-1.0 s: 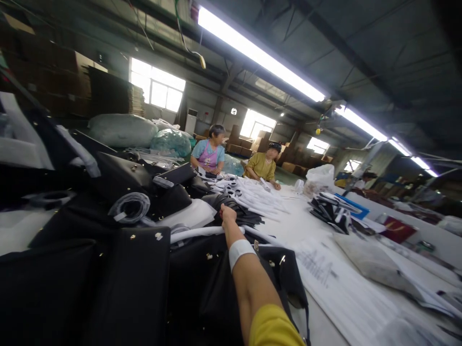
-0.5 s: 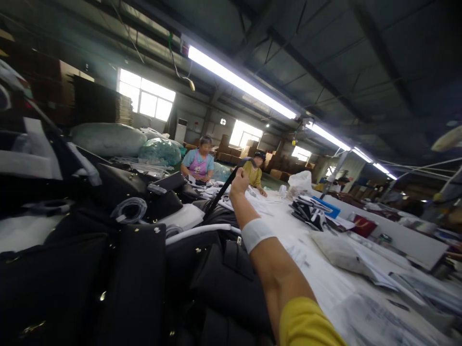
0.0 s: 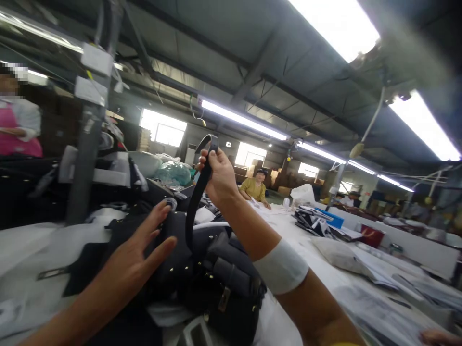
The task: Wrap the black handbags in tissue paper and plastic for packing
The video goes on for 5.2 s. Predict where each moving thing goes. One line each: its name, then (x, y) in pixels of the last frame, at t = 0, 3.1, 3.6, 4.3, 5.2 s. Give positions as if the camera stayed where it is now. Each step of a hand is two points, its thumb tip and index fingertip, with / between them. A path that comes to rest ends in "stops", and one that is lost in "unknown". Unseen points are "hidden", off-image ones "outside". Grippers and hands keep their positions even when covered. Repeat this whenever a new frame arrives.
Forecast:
black leather strap: (197, 194) hidden hidden hidden outside
right hand: (210, 151)/(210, 148) outside outside unknown

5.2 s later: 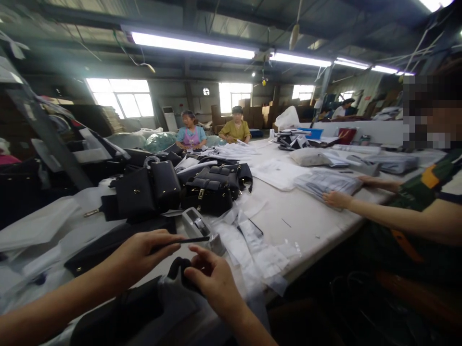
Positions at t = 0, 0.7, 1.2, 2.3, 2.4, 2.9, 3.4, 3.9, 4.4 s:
black leather strap: (180, 241) (165, 262) (172, 262) (172, 262) (172, 261) (176, 261) (186, 263) (185, 260) (181, 261)
black handbag wrapped in tissue: (137, 315) (144, 307) (147, 311) (144, 310) (144, 310) (143, 309) (145, 307) (147, 302) (147, 303)
left hand: (183, 249)/(188, 244) (169, 266)/(172, 258) (173, 266)/(180, 261) (172, 265)/(177, 261) (172, 266)/(177, 262) (170, 265)/(177, 262) (166, 262)/(174, 272) (180, 260)/(183, 266) (181, 263)/(178, 263)
right hand: (184, 271)/(186, 251) (183, 277)/(182, 260) (180, 276)/(182, 259) (179, 275)/(183, 258) (179, 275)/(183, 257) (179, 274)/(184, 256) (183, 273)/(185, 257) stops

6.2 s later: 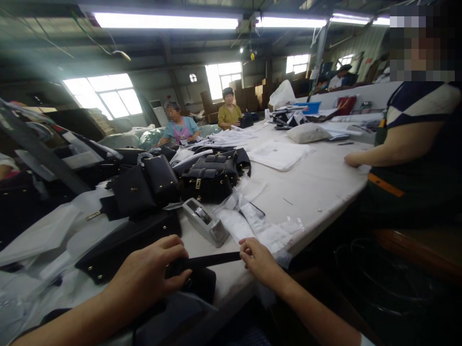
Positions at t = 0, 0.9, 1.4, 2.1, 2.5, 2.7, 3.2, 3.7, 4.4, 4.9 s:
black leather strap: (202, 261) (197, 248) (186, 251) (150, 328) (150, 329) (151, 329) (148, 335) (146, 338) (140, 342) outside
black handbag wrapped in tissue: (152, 312) (155, 297) (147, 299) (150, 295) (154, 294) (154, 296) (145, 301) (141, 304) (132, 302) (119, 312)
left hand: (186, 269)/(185, 264) (190, 256)/(190, 248) (187, 257)/(189, 250) (186, 255)/(177, 247) (189, 258)/(182, 251) (187, 264)/(180, 255) (184, 275)/(182, 262) stops
right hand: (240, 255)/(242, 256) (201, 264)/(200, 258) (197, 253)/(190, 249) (196, 265)/(185, 260) (193, 270)/(187, 264) (192, 265)/(191, 266) (188, 276)/(192, 268) (188, 276)/(193, 268) (187, 276)/(188, 271) (182, 282)/(188, 271)

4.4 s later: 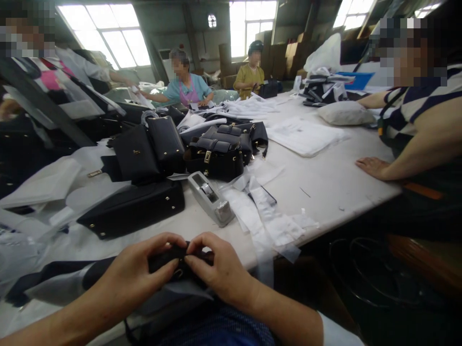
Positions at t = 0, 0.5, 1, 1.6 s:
black leather strap: (128, 329) (113, 342) (166, 263) (101, 341)
black handbag wrapped in tissue: (123, 284) (108, 292) (107, 296) (99, 307)
left hand: (183, 260)/(186, 247) (181, 263)/(184, 245) (181, 269)/(185, 253) (178, 259)/(186, 231)
right hand: (187, 262)/(188, 257) (181, 270)/(188, 256) (181, 272)/(187, 262) (176, 277)/(176, 250)

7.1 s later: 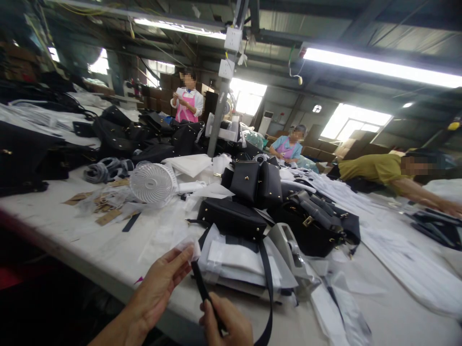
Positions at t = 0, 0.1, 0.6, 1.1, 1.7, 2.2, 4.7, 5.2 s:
black leather strap: (204, 293) (206, 290) (209, 276) (225, 233) (244, 206) (253, 198) (167, 232) (131, 227)
translucent white strap sleeve: (190, 249) (190, 249) (200, 249) (194, 206) (231, 182) (247, 189) (243, 246) (247, 264)
left hand: (192, 249)/(193, 245) (193, 249)/(193, 245) (205, 255)/(204, 256) (214, 227)/(211, 221) (243, 200)/(239, 197) (269, 210)/(262, 204) unknown
right hand: (208, 302)/(201, 300) (210, 301)/(202, 299) (205, 285)/(201, 285) (229, 247)/(226, 212) (245, 221)/(244, 194) (258, 198)/(252, 199) (281, 256)/(271, 243) (188, 261)/(185, 232)

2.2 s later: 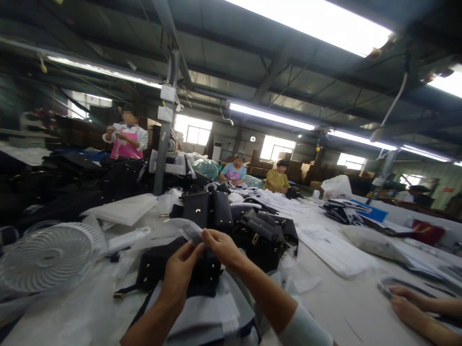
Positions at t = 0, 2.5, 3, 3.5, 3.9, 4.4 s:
black leather strap: (195, 236) (69, 332) outside outside outside (128, 318)
translucent white strap sleeve: (184, 230) (191, 297) (176, 327) (174, 344) hidden hidden
right hand: (199, 234)/(196, 237) (231, 289)/(221, 278) outside/(99, 319) outside/(84, 302) unknown

